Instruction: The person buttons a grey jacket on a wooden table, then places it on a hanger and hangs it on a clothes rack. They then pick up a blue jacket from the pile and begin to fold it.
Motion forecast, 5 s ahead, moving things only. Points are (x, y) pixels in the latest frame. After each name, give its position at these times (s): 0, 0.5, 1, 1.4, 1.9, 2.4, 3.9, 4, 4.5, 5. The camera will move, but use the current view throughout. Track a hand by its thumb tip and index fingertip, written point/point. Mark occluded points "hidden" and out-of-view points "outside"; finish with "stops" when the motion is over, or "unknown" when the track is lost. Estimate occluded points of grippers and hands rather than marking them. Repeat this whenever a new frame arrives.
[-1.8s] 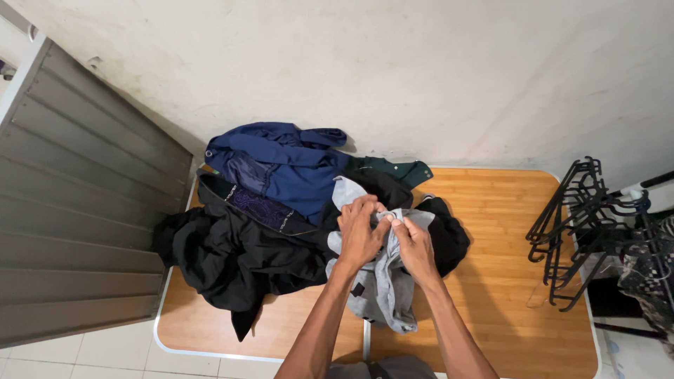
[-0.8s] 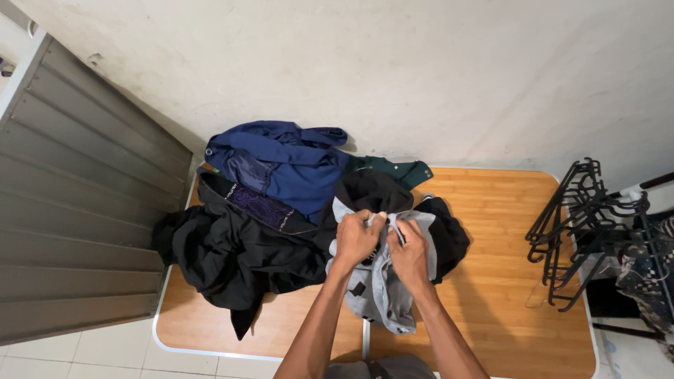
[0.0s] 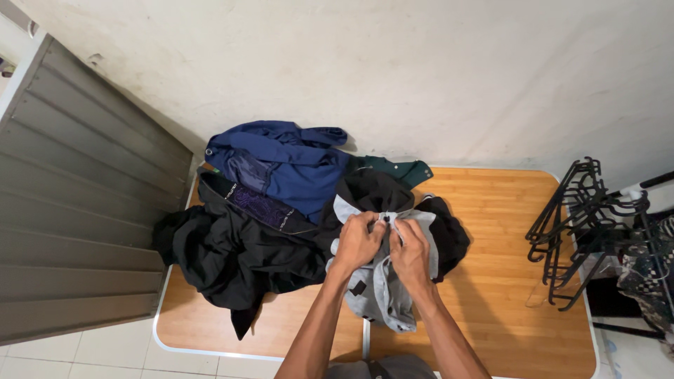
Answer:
left hand: (382, 221)/(382, 220) (390, 222)/(383, 216) (385, 213)/(378, 218) (387, 217)/(381, 220) (386, 227)/(383, 217) (382, 226)/(384, 220) (388, 233)/(383, 221) (391, 237)/(382, 223) (386, 227)/(380, 222) (394, 245)/(390, 237)
right hand: (394, 229)/(394, 219) (394, 233)/(389, 220) (391, 229)/(387, 216) (392, 225)/(390, 222) (394, 228)/(392, 221) (393, 227)/(391, 225) (395, 227)/(393, 231) (397, 225)/(392, 234) (394, 222)/(388, 226) (401, 222)/(403, 222)

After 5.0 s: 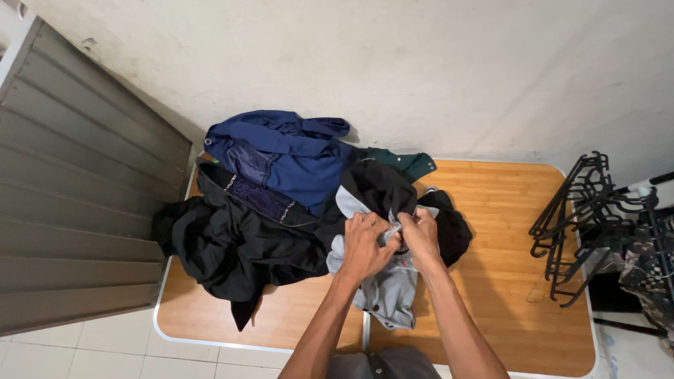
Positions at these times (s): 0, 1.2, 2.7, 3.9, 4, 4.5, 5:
grey hooded jacket with black sleeves: (392, 258) (386, 250) (390, 246) (386, 238) (385, 237) (378, 237) (380, 237)
left hand: (396, 237)/(391, 230) (350, 195)/(353, 179) (381, 247)/(378, 213) (351, 202)/(337, 198) (345, 200)/(338, 203) (366, 223)/(366, 206) (362, 223)/(352, 200)
right hand: (402, 214)/(404, 214) (425, 196)/(428, 198) (378, 231)/(385, 222) (431, 199)/(437, 197) (428, 196)/(429, 198) (384, 220)/(390, 209) (417, 215)/(421, 205)

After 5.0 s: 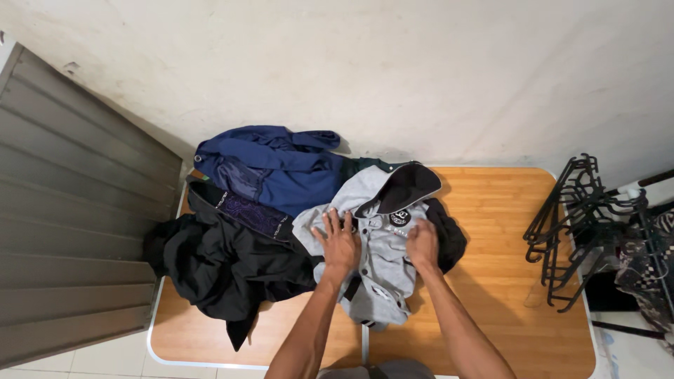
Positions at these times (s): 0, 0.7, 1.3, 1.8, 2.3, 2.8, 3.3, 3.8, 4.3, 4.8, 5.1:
grey hooded jacket with black sleeves: (377, 246) (370, 246) (373, 242) (375, 242) (406, 233) (421, 234) (414, 231) stops
black plastic hanger: hidden hidden hidden hidden hidden hidden (575, 225) (573, 220) (579, 219) (585, 216) (587, 217)
left hand: (358, 234)/(347, 211) (397, 244)/(396, 219) (390, 230)/(397, 209) (414, 232)/(416, 208) (478, 248)/(484, 235) (539, 266)/(545, 256) (552, 261)/(553, 248) (568, 252)/(569, 240) (585, 252)/(586, 243) (580, 246)/(576, 243) (577, 244)/(576, 242)
right hand: (413, 224)/(416, 213) (408, 229)/(413, 224) (413, 238)/(414, 234) (465, 233)/(479, 234) (518, 257)/(523, 253) (558, 277)/(560, 273) (557, 263)/(566, 258) (554, 251)/(564, 244) (564, 244)/(570, 239) (576, 238)/(584, 233) (576, 232)/(584, 227)

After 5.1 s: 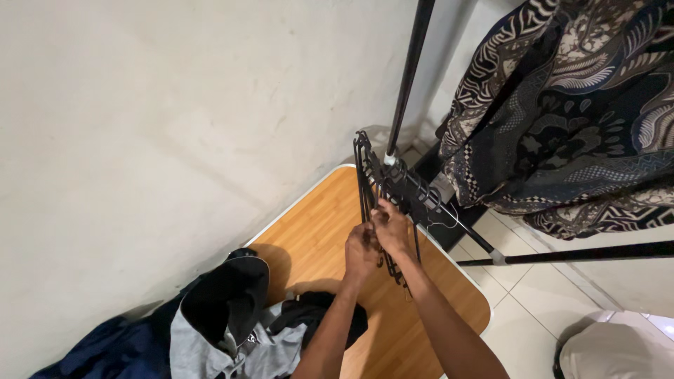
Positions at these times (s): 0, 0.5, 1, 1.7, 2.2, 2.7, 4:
grey hooded jacket with black sleeves: (242, 343) (242, 343) (242, 343) outside outside outside outside
black plastic hanger: (371, 194) (372, 201) (356, 234) (281, 297) (231, 349) (214, 361) (193, 368)
left hand: (372, 232)/(373, 228) (373, 256)/(372, 247) (341, 290)/(342, 284) (215, 344)/(183, 344) (183, 359)/(163, 359) outside outside
right hand: (374, 212)/(379, 200) (380, 202)/(385, 192) (368, 227)/(366, 217) (288, 286)/(289, 287) (229, 336)/(234, 337) (203, 354)/(217, 346) (162, 370)/(179, 359)

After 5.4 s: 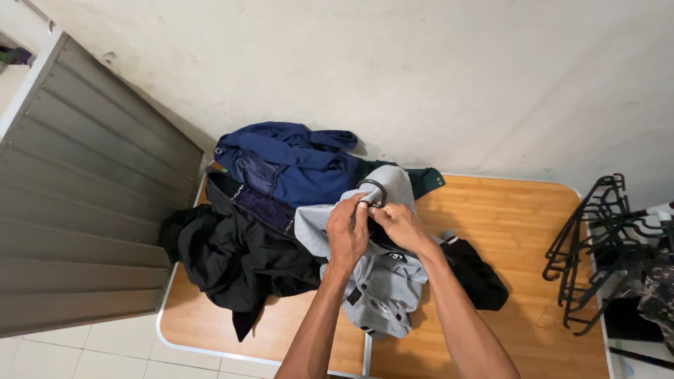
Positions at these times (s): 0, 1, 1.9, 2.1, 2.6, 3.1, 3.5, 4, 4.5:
left hand: (364, 203)/(364, 194) (366, 220)/(367, 198) (355, 215)/(348, 206) (352, 212)/(347, 200) (347, 210)/(344, 203) (348, 213)/(346, 205) (346, 212)/(345, 203) (358, 216)/(357, 209) (360, 220)/(359, 214)
right hand: (373, 211)/(380, 220) (377, 213)/(386, 193) (400, 210)/(408, 221) (423, 210)/(418, 222) (415, 249)/(414, 246) (421, 247)/(419, 243) (431, 235)/(430, 237) (478, 216)/(482, 223) (465, 211)/(475, 208)

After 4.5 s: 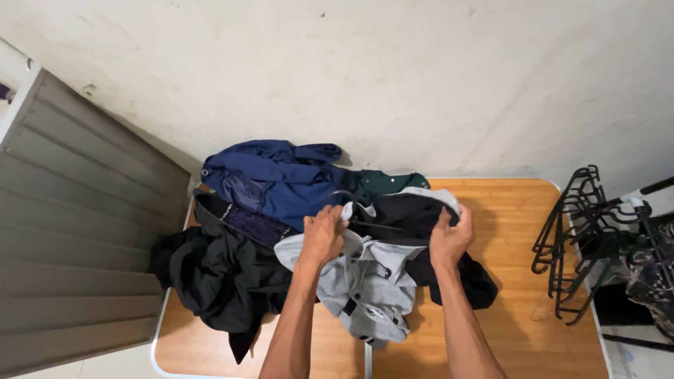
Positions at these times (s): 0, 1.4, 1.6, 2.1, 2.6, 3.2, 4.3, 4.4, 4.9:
black plastic hanger: (353, 225) (346, 225) (344, 222) (346, 221) (354, 222) (365, 230) (367, 223) (373, 220) (387, 217)
left hand: (345, 225)/(343, 220) (333, 223)/(332, 212) (348, 226)/(339, 210) (406, 226)/(407, 217) (409, 228)/(420, 219) (404, 243)/(413, 236) (345, 225)/(344, 218) (344, 225)/(342, 218) (308, 235)/(301, 227)
right hand: (445, 206)/(454, 203) (425, 231)/(431, 221) (423, 225)/(427, 217) (422, 228)/(432, 216) (433, 236)/(436, 230) (415, 218)/(428, 209) (371, 234)/(373, 227) (374, 226)/(377, 223) (389, 218)/(392, 216)

